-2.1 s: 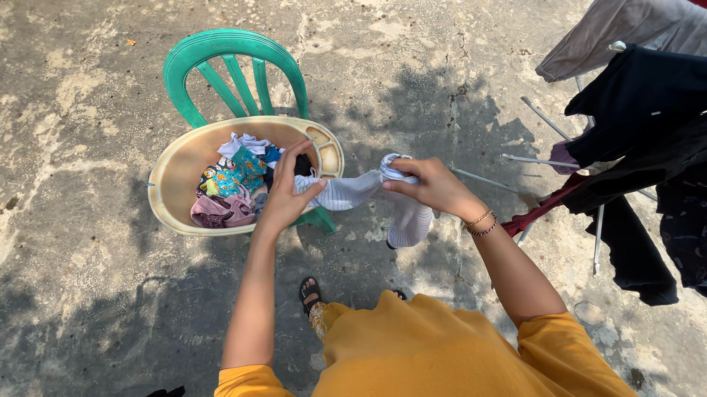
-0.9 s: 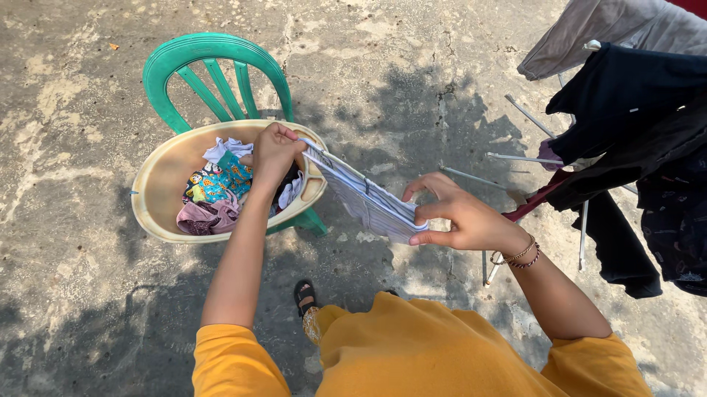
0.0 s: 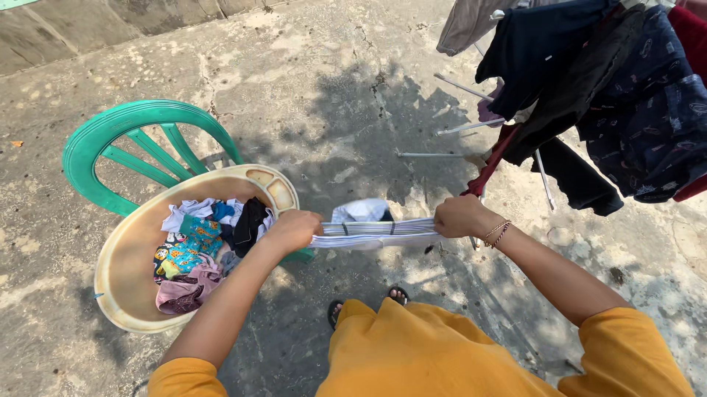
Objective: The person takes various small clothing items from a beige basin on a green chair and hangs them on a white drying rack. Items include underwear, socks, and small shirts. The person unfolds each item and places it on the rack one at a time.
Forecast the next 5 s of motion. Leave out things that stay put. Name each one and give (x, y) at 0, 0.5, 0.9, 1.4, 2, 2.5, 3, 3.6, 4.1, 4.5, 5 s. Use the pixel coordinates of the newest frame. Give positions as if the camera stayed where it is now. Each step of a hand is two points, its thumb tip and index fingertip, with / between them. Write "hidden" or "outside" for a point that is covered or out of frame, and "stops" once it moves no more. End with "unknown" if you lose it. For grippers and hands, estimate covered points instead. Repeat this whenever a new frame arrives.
white striped shorts: (370, 226) (355, 167) (392, 131) (430, 116) (419, 128) (409, 127) (416, 134) (432, 142) (494, 156) (572, 183) (572, 183)
white rotating drying rack: (514, 127) (514, 127) (514, 127) (514, 127) (514, 127) (514, 127) (514, 127) (514, 127) (498, 128) (519, 140) (519, 140)
left hand: (311, 225)/(320, 224) (305, 155)/(300, 149) (338, 123)/(343, 118) (394, 108)/(394, 110) (397, 118)/(391, 116) (398, 122)/(399, 116) (397, 114)/(397, 114) (426, 160)/(421, 156) (416, 181)/(414, 178) (353, 205)/(354, 201) (247, 281)/(247, 278)
right hand: (441, 211)/(449, 215) (431, 158)/(428, 142) (444, 112)/(450, 110) (474, 107)/(475, 105) (459, 106)/(462, 102) (488, 117)/(487, 123) (502, 108)/(503, 111) (447, 130)/(449, 127) (490, 171)/(492, 172) (415, 185)/(412, 185) (283, 235)/(276, 228)

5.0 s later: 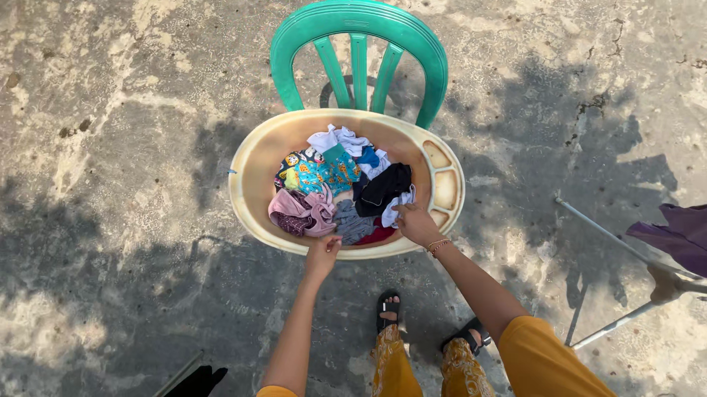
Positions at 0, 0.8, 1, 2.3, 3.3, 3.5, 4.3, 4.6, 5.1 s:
teal patterned baby pants: (328, 173) (285, 217) (305, 219) (503, 267) (500, 276) (502, 281) (496, 263) (494, 263) (490, 263)
left hand: (341, 243)/(341, 238) (329, 239)/(318, 232) (317, 225)/(310, 218) (479, 269)/(481, 249) (464, 274)/(470, 250) (462, 276)/(477, 255) (507, 258)/(516, 249) (486, 248)/(490, 227) (499, 252)/(509, 251)
right hand: (397, 221)/(394, 209) (324, 227)/(309, 225) (357, 212)/(338, 206) (534, 291)/(569, 244) (526, 298)/(525, 267) (548, 263)/(547, 245) (536, 246)/(546, 226) (524, 264)/(526, 239) (509, 263)/(522, 228)

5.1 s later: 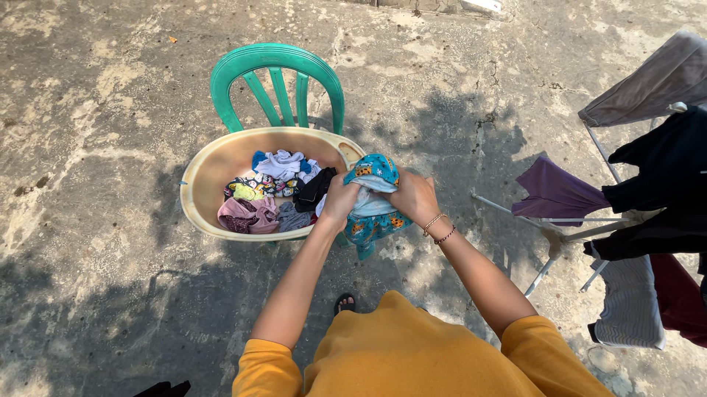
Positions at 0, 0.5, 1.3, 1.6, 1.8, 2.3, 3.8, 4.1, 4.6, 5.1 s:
teal patterned baby pants: (373, 201) (388, 206) (338, 177) (390, 207) (401, 216) (388, 178) (369, 212) (383, 216) (416, 261) (400, 217)
left hand: (366, 179)/(376, 180) (378, 187)/(375, 173) (258, 171)/(231, 143) (352, 177)/(357, 160) (357, 181)/(359, 164) (376, 184)/(385, 165) (359, 176)/(364, 172) (371, 164)/(376, 165) (412, 191)/(416, 190) (378, 212)/(385, 182)
right hand: (379, 190)/(389, 166) (411, 170)/(374, 168) (418, 160)/(410, 154) (404, 177)/(399, 154) (434, 174)/(422, 148) (412, 171)/(403, 152) (390, 192)/(371, 187) (404, 194)/(368, 192) (440, 254)/(396, 231) (400, 199)/(411, 201)

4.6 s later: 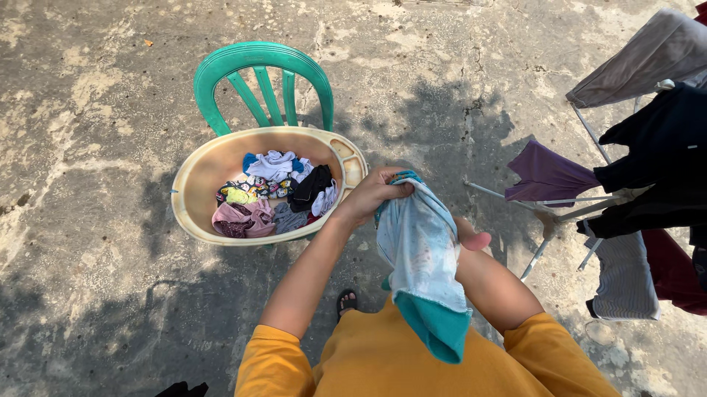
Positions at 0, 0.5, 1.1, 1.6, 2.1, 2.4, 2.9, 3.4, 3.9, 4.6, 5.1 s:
teal patterned baby pants: (420, 254) (402, 210) (389, 242) (394, 203) (410, 114) (454, 99) (476, 212) (541, 165) (535, 181) (532, 177) (535, 183)
left hand: (412, 184)/(415, 182) (380, 207)/(384, 176) (370, 233)/(380, 202) (340, 188)/(339, 190) (333, 87)/(314, 72) (354, 171)/(357, 162) (413, 185)/(418, 177) (462, 177)/(466, 169) (483, 180)/(480, 178) (499, 173)/(489, 179) (511, 198)/(505, 178)
right hand: (444, 245)/(397, 225) (401, 193)/(412, 194) (425, 219)/(412, 208) (484, 217)/(490, 217) (521, 95)/(538, 86) (501, 188)/(508, 191) (544, 239)/(539, 229) (567, 198)/(588, 164) (570, 198)/(570, 193) (564, 178)/(569, 175) (590, 191)/(593, 197)

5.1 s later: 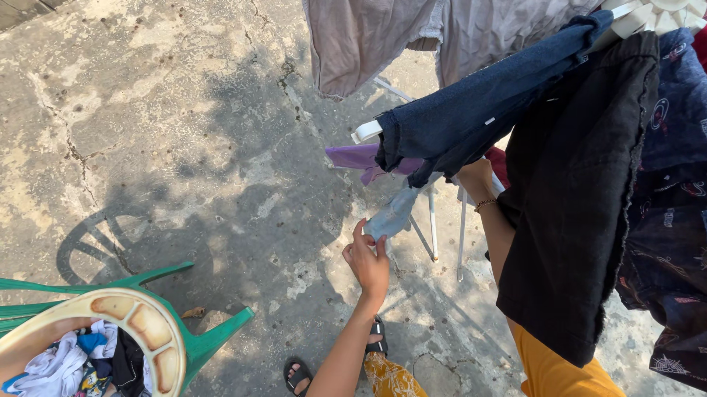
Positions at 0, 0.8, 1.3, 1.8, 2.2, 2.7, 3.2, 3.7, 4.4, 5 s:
teal patterned baby pants: (394, 213) (429, 222) (538, 256) stops
navy cartoon-print baby pants: (94, 382) (94, 382) (94, 382) (94, 382) (94, 382) outside outside outside outside outside
white rotating drying rack: (455, 160) (465, 157) (459, 157) (476, 157) stops
left hand: (382, 237)/(363, 221) (395, 257)/(387, 246) (303, 321)/(300, 313) outside outside outside outside outside outside outside
right hand: (450, 159)/(455, 161) (431, 222)/(442, 228) (416, 277)/(427, 278) (218, 369)/(220, 360) (195, 377)/(191, 370) (162, 382)/(172, 370) outside outside (235, 378)/(217, 368) (244, 380)/(214, 375)

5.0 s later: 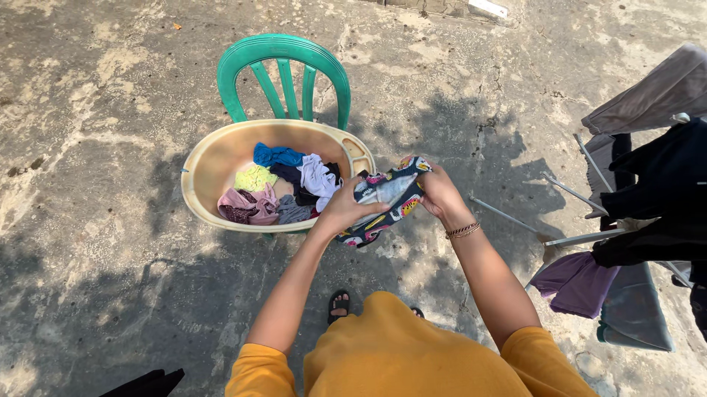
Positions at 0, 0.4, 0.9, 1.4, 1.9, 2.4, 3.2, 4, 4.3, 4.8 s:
navy cartoon-print baby pants: (383, 202) (382, 202) (384, 200) (413, 211) (407, 212) (381, 224) (309, 257) (241, 286) (229, 275) (198, 278)
left hand: (374, 200)/(360, 182) (381, 197)/(371, 177) (363, 188)/(369, 176) (395, 199)/(404, 191) (357, 178)/(372, 175) (357, 204)/(342, 200) (303, 226)/(309, 210) (264, 266)/(257, 258) (235, 252)/(238, 238) (200, 238)/(206, 217)
right hand: (414, 175)/(404, 159) (407, 182)/(405, 165) (402, 188)/(398, 175) (455, 178)/(409, 173) (435, 228)/(421, 208) (411, 187)/(400, 174) (329, 232)/(325, 212) (263, 241)/(255, 231) (259, 234)/(252, 220) (246, 216)/(224, 237)

